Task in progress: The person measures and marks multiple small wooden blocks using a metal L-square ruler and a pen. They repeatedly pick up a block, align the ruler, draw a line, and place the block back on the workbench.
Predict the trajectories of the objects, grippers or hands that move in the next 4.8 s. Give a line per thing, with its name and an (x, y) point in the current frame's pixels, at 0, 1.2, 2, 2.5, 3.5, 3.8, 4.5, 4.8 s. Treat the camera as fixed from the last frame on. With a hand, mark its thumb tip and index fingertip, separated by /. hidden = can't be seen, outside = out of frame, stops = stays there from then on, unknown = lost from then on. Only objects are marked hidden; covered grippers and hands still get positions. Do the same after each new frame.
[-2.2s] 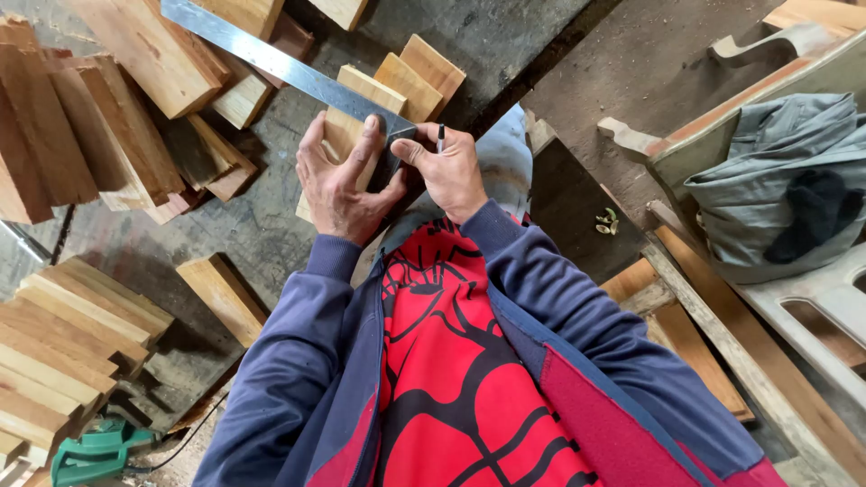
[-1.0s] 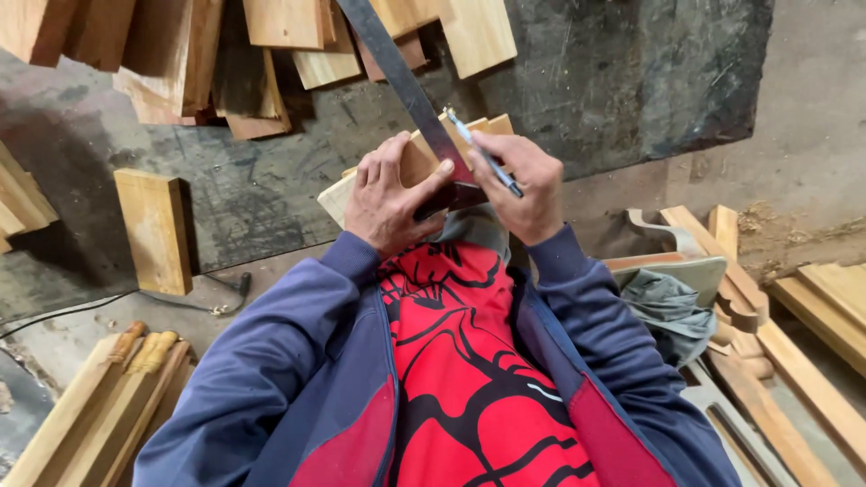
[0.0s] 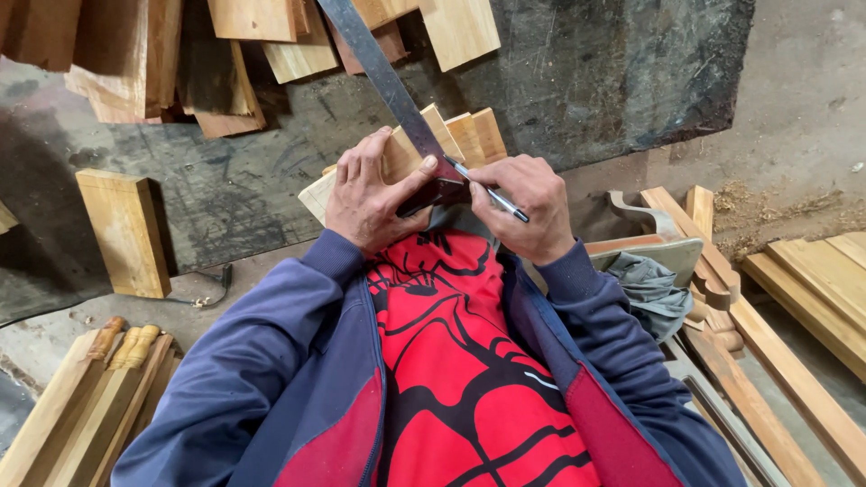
metal L-square ruler with dark handle: (392, 92) (389, 77) (418, 51) outside outside outside (746, 224) (587, 231)
silver and black pen: (489, 191) hidden (517, 126) (694, 79) (682, 57) (710, 64) (671, 280) (631, 267)
pale yellow wooden block: (372, 165) (376, 160) (382, 179) outside outside hidden hidden hidden
honey-coloured wooden block with reddish grain: (460, 139) (460, 139) (460, 139) (460, 139) (460, 139) (460, 139) (418, 189) (425, 181)
left hand: (431, 202)/(435, 162) (435, 204)/(444, 161) (383, 201)/(349, 163) outside outside unknown
right hand: (472, 183)/(470, 182) (466, 175)/(495, 190) (509, 124)/(500, 129) (674, 56)/(657, 81) (670, 40)/(660, 64) (690, 39)/(679, 75) (661, 252)/(647, 259) (604, 248)/(589, 268)

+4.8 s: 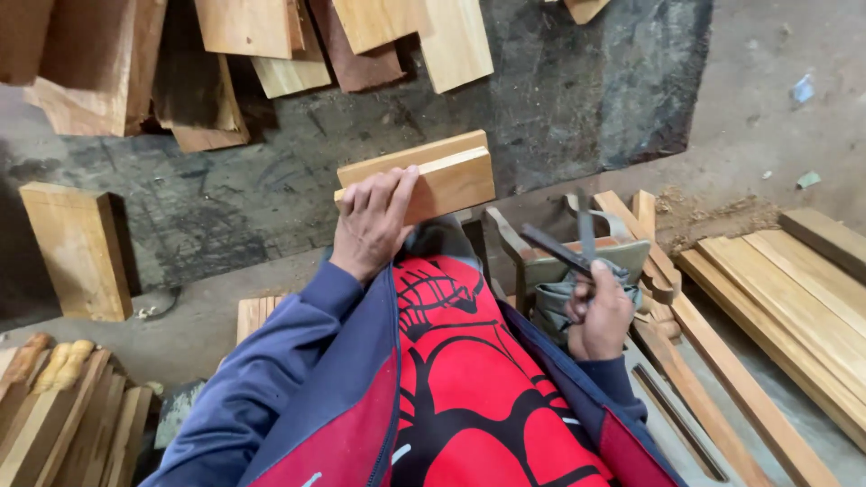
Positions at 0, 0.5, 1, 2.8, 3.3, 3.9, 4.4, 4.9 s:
metal L-square ruler with dark handle: (582, 243) (534, 221) (486, 203) hidden hidden hidden (500, 189) (472, 151)
silver and black pen: (620, 277) (553, 254) hidden hidden hidden hidden hidden (529, 214)
left hand: (409, 216)/(413, 172) (389, 214)/(386, 194) (447, 234)/(456, 197) unknown
right hand: (597, 260)/(584, 279) (542, 231)/(534, 249) (494, 214)/(487, 238) (449, 110)/(452, 104) (478, 96)/(481, 91) (522, 245)/(528, 243) (520, 268)/(510, 269) (511, 190)/(507, 173)

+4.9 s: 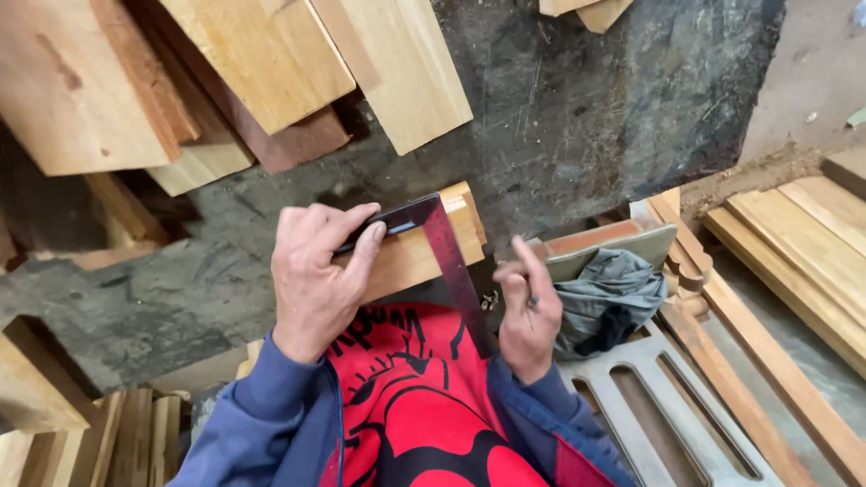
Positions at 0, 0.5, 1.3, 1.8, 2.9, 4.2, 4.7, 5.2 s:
metal L-square ruler with dark handle: (447, 254) (447, 220) (448, 220) (448, 220) (444, 225) (439, 227) stops
silver and black pen: (532, 303) (508, 264) (509, 264) (508, 264) (579, 269) (491, 258) (510, 252) (499, 278)
right hand: (507, 271)/(501, 245) (481, 235)/(483, 213) (484, 235)/(485, 213) (484, 235)/(486, 214) (572, 239)/(560, 206) (467, 241)/(475, 236) (477, 245)/(493, 226) (486, 272)/(484, 260)

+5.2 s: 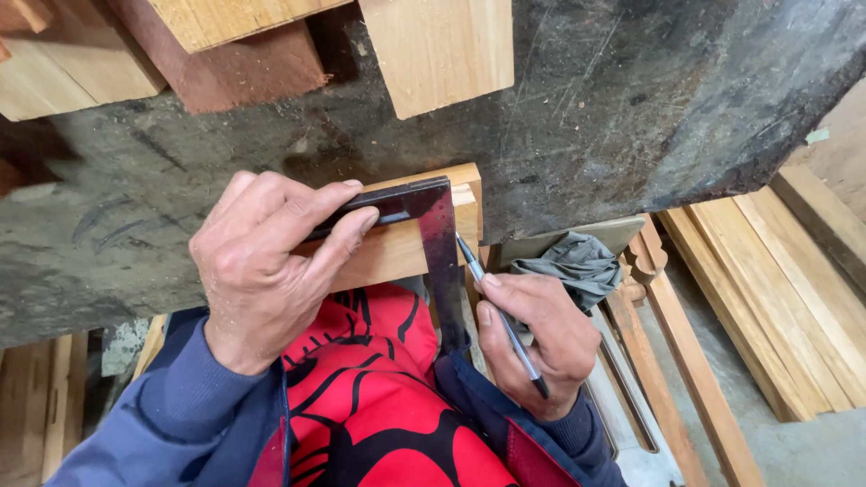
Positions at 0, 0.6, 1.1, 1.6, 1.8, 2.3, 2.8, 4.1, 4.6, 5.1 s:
metal L-square ruler with dark handle: (438, 246) (487, 282) (685, 393) (789, 347) (730, 315) (685, 279) (387, 195) (424, 256) (424, 260) (397, 212)
silver and black pen: (502, 315) (630, 440) (595, 479) (710, 449) (670, 435) (647, 413) (442, 309) (455, 335) (455, 337) (508, 353)
honey-coloured wooden block with reddish grain: (372, 246) (366, 264) (356, 261) (285, 342) (360, 299) (369, 285) (399, 321) (379, 275) (378, 285) (324, 294)
orange-brown wooden block: (399, 180) (399, 180) (399, 180) (356, 221) (350, 227) (410, 181) (404, 155) stops
left hand: (369, 204)/(355, 185) (396, 300)/(392, 286) (374, 296)/(375, 219) (242, 379)/(288, 293) (287, 349)/(397, 291) (349, 325)/(373, 267) (420, 370)/(412, 313) (397, 303)/(429, 291) (397, 312)/(430, 296) (398, 324)/(424, 300)
right hand: (486, 302)/(486, 288) (572, 400)/(530, 367) (619, 464)/(605, 407) (687, 410)/(698, 414) (646, 395)/(665, 388) (611, 386)/(632, 376) (412, 305)/(428, 281) (436, 325)/(419, 320) (448, 331)/(422, 328) (498, 352)/(515, 332)

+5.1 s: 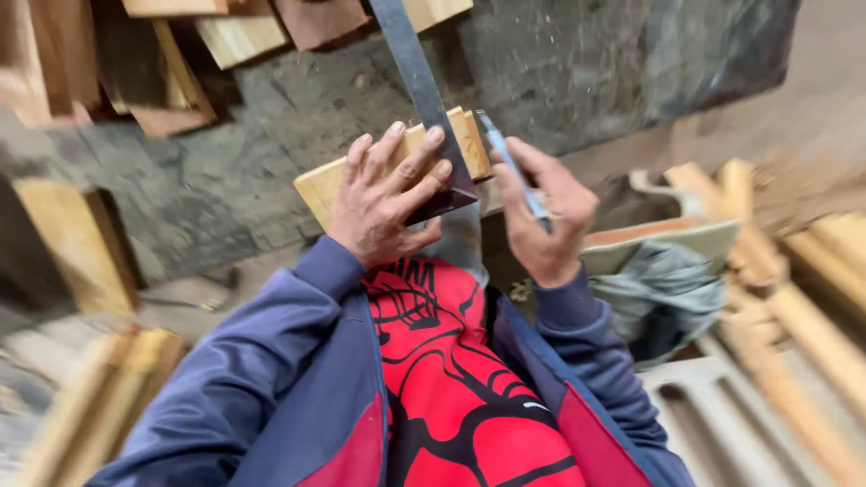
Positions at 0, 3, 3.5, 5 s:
metal L-square ruler with dark handle: (424, 92) hidden (461, 231) (467, 195)
silver and black pen: (513, 169) hidden (514, 254) (523, 182)
honey-coloured wooden block with reddish grain: (379, 173) (371, 175) (382, 197) (415, 163)
left hand: (440, 215)/(453, 169) (360, 194)/(362, 167) (416, 234)/(423, 224) (407, 131)/(405, 115)

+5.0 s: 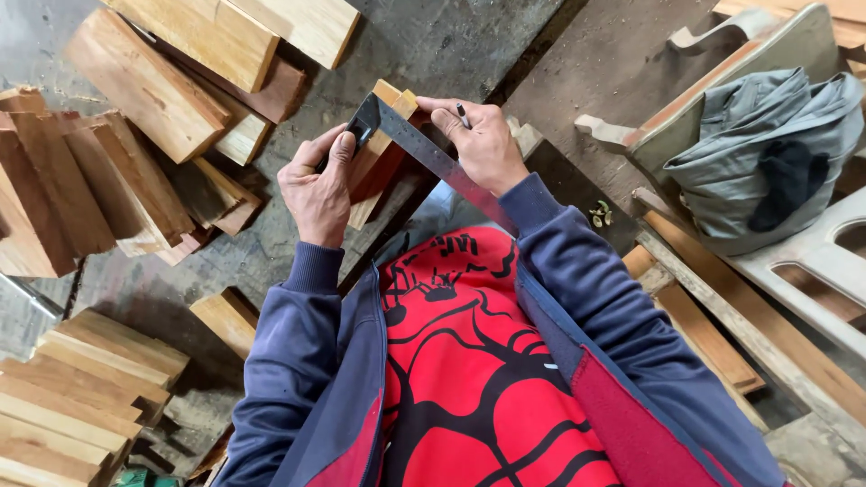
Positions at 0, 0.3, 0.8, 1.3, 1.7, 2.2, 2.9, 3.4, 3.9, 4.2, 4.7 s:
metal L-square ruler with dark handle: (430, 156) (429, 156) (430, 157) (429, 153) (433, 160) (587, 133) (571, 56) (540, 62) (538, 60) (516, 64) (516, 63)
silver and black pen: (463, 116) (495, 97) (465, 105) (434, 137) (438, 115) (556, 148) (684, 184) (576, 153) (584, 171) (572, 172) (573, 174)
honey-coloured wooden block with reddish grain: (375, 156) (374, 154) (375, 155) (373, 153) (372, 152) (339, 164) (364, 142) (365, 152) (363, 165) (363, 121) (364, 157)
left hand: (351, 136)/(344, 125) (349, 137)/(346, 130) (348, 138)/(347, 131) (352, 137)/(344, 127) (348, 136)/(343, 129) (418, 216)/(436, 213) (372, 166)/(348, 168) (358, 145)/(360, 123) (346, 141)/(357, 128) (364, 149)/(349, 119) (384, 173)/(373, 135)
right hand: (432, 109)/(415, 99) (472, 78)/(449, 93) (446, 102)/(441, 86) (420, 136)/(415, 132) (426, 105)/(421, 113) (529, 226)/(522, 218) (645, 161)/(652, 163) (538, 131)/(541, 132) (558, 145)/(566, 158) (543, 147)/(547, 156) (539, 148)/(543, 150)

